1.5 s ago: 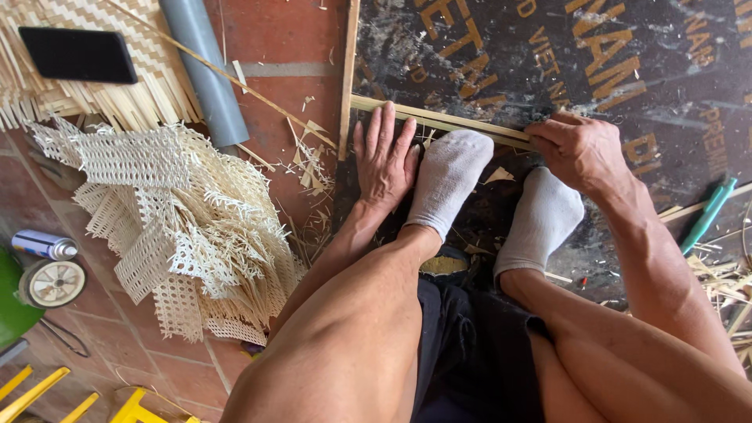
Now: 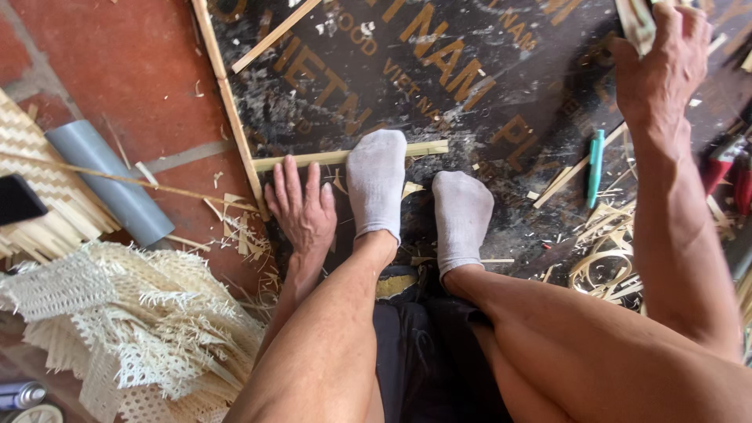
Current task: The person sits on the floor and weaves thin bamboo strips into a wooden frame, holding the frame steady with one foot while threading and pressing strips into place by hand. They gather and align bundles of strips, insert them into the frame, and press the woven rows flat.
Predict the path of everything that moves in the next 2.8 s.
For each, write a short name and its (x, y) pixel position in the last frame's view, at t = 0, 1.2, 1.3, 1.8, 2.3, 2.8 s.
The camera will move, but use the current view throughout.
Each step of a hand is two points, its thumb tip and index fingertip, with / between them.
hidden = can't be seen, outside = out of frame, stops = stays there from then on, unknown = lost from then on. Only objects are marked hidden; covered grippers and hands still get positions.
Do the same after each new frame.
flat pale bamboo strip: (636, 21) (343, 126) (343, 127) (344, 142) stops
left hand: (327, 184)/(311, 161) (338, 162)/(311, 137) (338, 163)/(311, 139) (335, 173)/(312, 150) (335, 174)/(306, 150) (339, 167)/(310, 141)
right hand: (626, 48)/(645, 25) (422, 112)/(419, 111) (416, 115)/(413, 114) (427, 132)/(428, 129) (590, 52)/(592, 57) (616, 65)/(628, 28)

